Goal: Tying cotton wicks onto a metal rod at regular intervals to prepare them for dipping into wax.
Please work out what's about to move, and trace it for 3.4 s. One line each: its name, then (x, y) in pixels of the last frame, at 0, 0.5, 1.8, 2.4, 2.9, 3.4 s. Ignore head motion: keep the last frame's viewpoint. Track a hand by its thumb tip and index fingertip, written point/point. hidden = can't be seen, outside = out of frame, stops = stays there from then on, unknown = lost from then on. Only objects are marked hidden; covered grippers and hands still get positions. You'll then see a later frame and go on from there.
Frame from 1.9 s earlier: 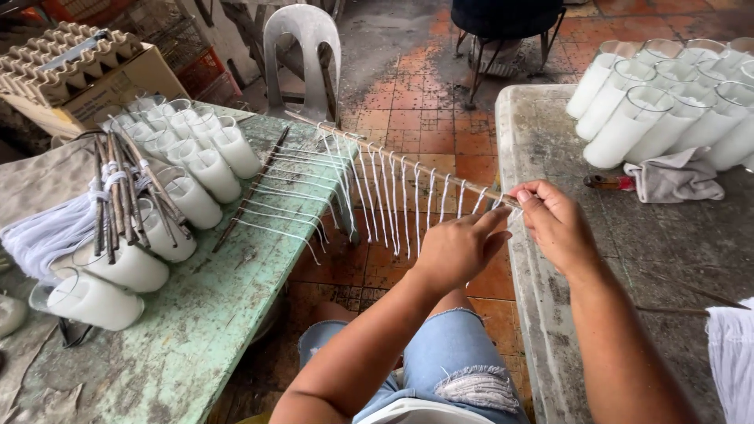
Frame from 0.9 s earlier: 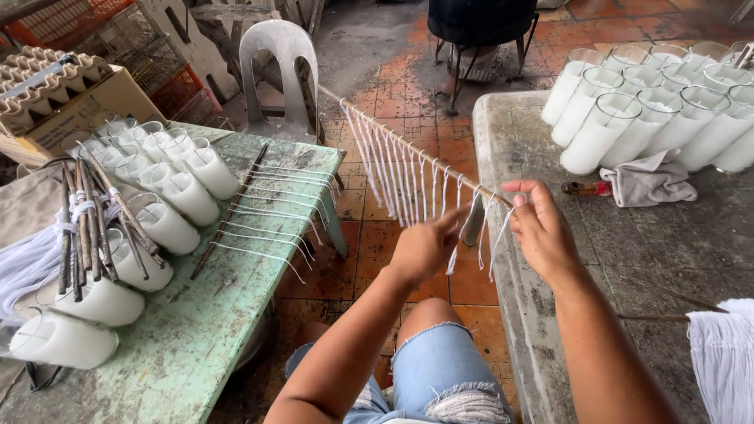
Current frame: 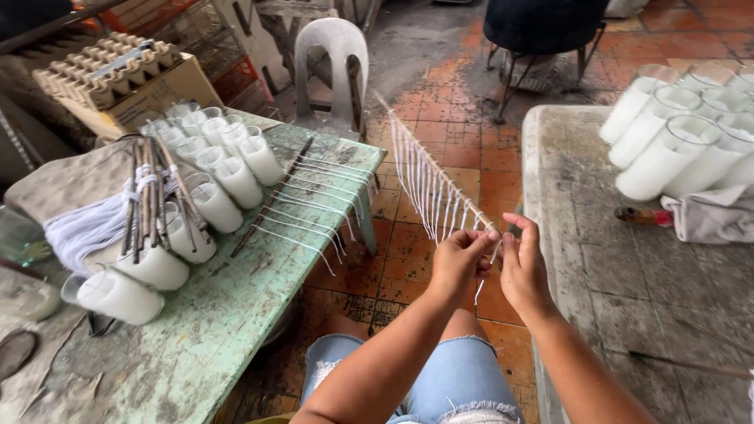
rod with evenly spaced wicks: (434, 168) (437, 162) (346, 168) (276, 182) stops
left hand: (496, 233)/(490, 242) (476, 236)/(463, 242) (292, 237)/(291, 246) (247, 240)/(247, 249) (238, 239)/(245, 238) (231, 239)/(243, 237)
right hand: (513, 234)/(508, 215) (479, 247)/(495, 223) (478, 257)/(497, 232) (476, 264)/(494, 240) stops

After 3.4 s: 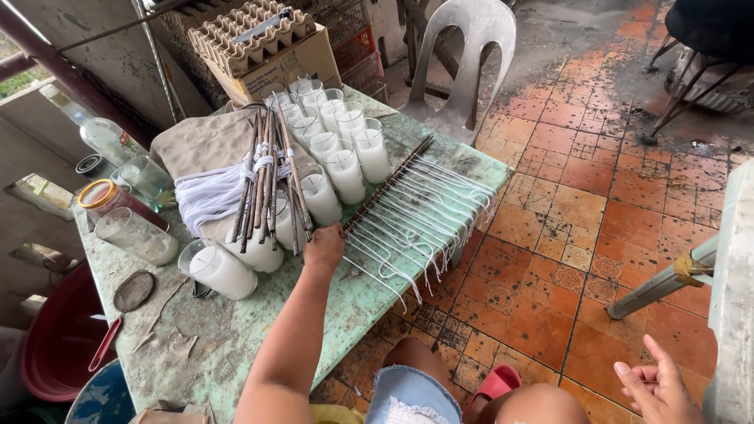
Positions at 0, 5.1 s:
left hand: (330, 239)/(341, 237) outside
right hand: (621, 364)/(652, 337) (586, 344)/(610, 319)

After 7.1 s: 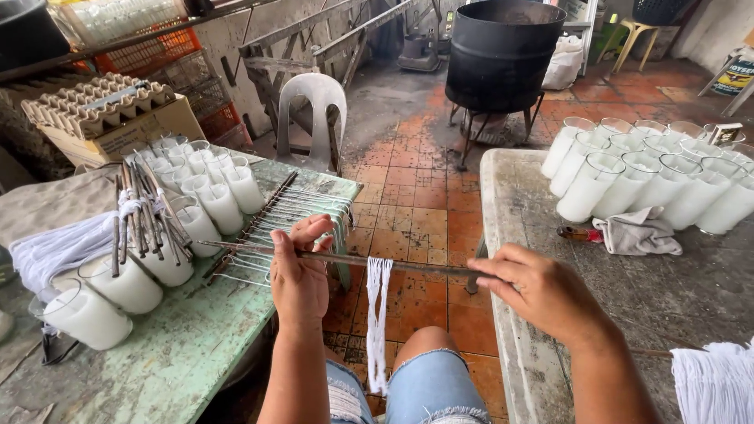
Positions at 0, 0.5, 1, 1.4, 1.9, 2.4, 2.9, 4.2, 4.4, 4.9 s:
metal rod with bunched wicks: (353, 260) (356, 253) (375, 233) (362, 216) (390, 142) (414, 144) (423, 165) (403, 204) (410, 206) (417, 215)
bundle of white cotton wicks: (377, 320) (384, 292) (380, 304) (460, 306) (478, 265) (479, 260) (465, 279) (480, 296) (479, 299) (485, 301)
left hand: (274, 234)/(326, 221) (333, 245)/(365, 220) (402, 257)/(413, 265) (490, 282)/(492, 303) (485, 279)/(478, 269) (472, 258)/(471, 255) (467, 243)/(470, 254) (305, 166)/(305, 167) (322, 177)/(321, 173) (324, 183)/(320, 177)
right hand: (482, 280)/(475, 266) (488, 276)/(477, 257) (498, 269)/(496, 258) (475, 263)/(461, 267) (486, 251)/(481, 251) (485, 250)/(485, 253) (489, 244)/(489, 248) (495, 267)/(497, 273) (496, 267)/(496, 270) (503, 271)/(504, 275)

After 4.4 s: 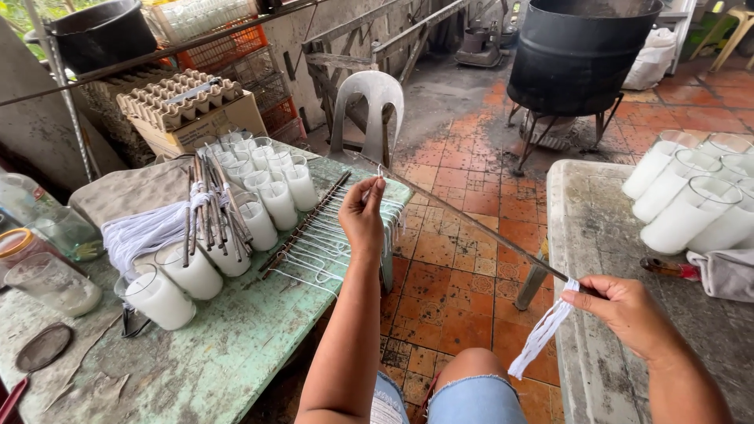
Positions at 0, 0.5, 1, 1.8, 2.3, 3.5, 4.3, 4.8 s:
metal rod with bunched wicks: (471, 220) (478, 230) (486, 222) (475, 205) (483, 219) (485, 198) (486, 212) (496, 217)
bundle of white cotton wicks: (543, 330) (549, 333) (546, 327) (540, 317) (549, 329) (545, 314) (543, 306) (551, 325)
left hand: (382, 184)/(381, 180) (383, 190)/(379, 184) (399, 244)/(397, 235) (557, 293)/(551, 283) (408, 181)/(408, 194) (563, 299)/(557, 288) (418, 182)/(420, 188) (429, 246)/(432, 240)

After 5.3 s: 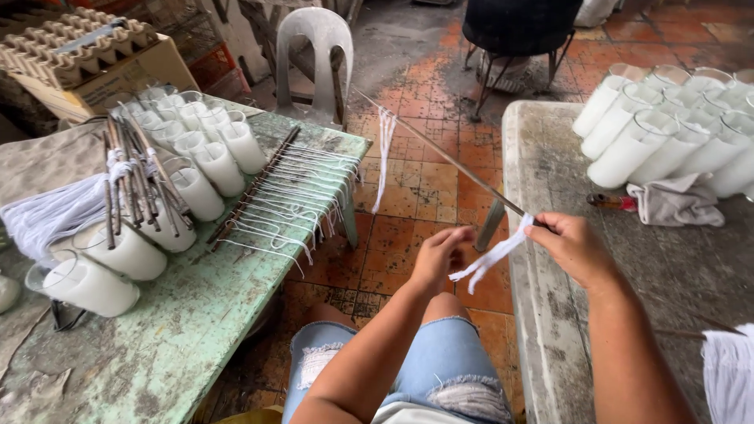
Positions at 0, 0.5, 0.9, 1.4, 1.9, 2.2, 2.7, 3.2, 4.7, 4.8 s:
metal rod with bunched wicks: (445, 155) (436, 146) (435, 156) (436, 159) (445, 154) (442, 148) (432, 157) (429, 162) (439, 171) (439, 171)
bundle of white cotton wicks: (495, 253) (489, 263) (498, 257) (506, 268) (492, 260) (496, 258) (494, 263) (495, 267) (499, 273) (499, 273)
left hand: (462, 232)/(469, 234) (506, 231)/(502, 230) (402, 155)/(407, 160) (390, 155)/(396, 158) (413, 259)/(418, 256) (501, 228)/(508, 227) (437, 181)/(440, 184) (380, 154)/(384, 159) (381, 156)/(392, 138) (379, 156)/(389, 137)

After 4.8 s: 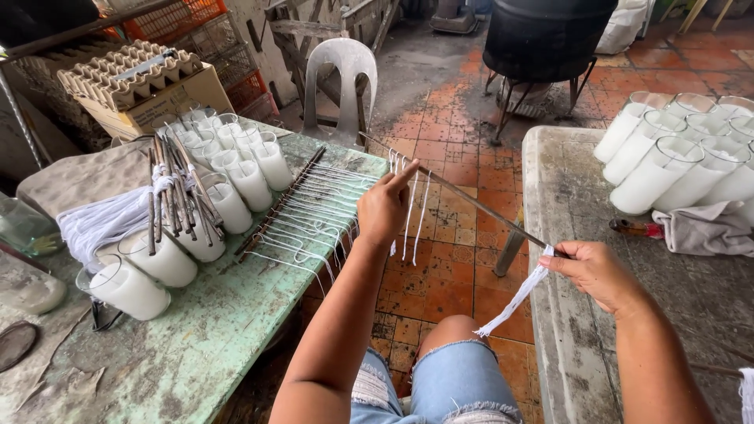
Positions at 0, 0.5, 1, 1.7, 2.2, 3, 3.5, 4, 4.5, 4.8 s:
metal rod with bunched wicks: (459, 193) (457, 194) (456, 194) (459, 193) (457, 193) (459, 194) (463, 189) (469, 173) (467, 167) (463, 161)
bundle of white cotton wicks: (518, 296) (518, 295) (521, 296) (522, 295) (523, 293) (525, 295) (528, 292) (522, 274) (519, 290) (519, 281)
left hand: (402, 177)/(412, 160) (391, 173)/(401, 158) (377, 168)/(387, 151) (403, 183)/(418, 166) (395, 177)/(405, 159) (393, 184)/(399, 172) (412, 299)/(404, 292) (533, 257)/(534, 246) (534, 257)/(531, 252) (529, 256)/(524, 255)
right hand: (543, 261)/(540, 258) (542, 263)/(540, 257) (544, 263)/(541, 264) (545, 263)/(543, 262) (546, 264)/(543, 262) (549, 263)/(546, 263) (550, 258)/(549, 262) (541, 251)/(539, 256) (537, 247)/(537, 255) (536, 246)/(537, 255)

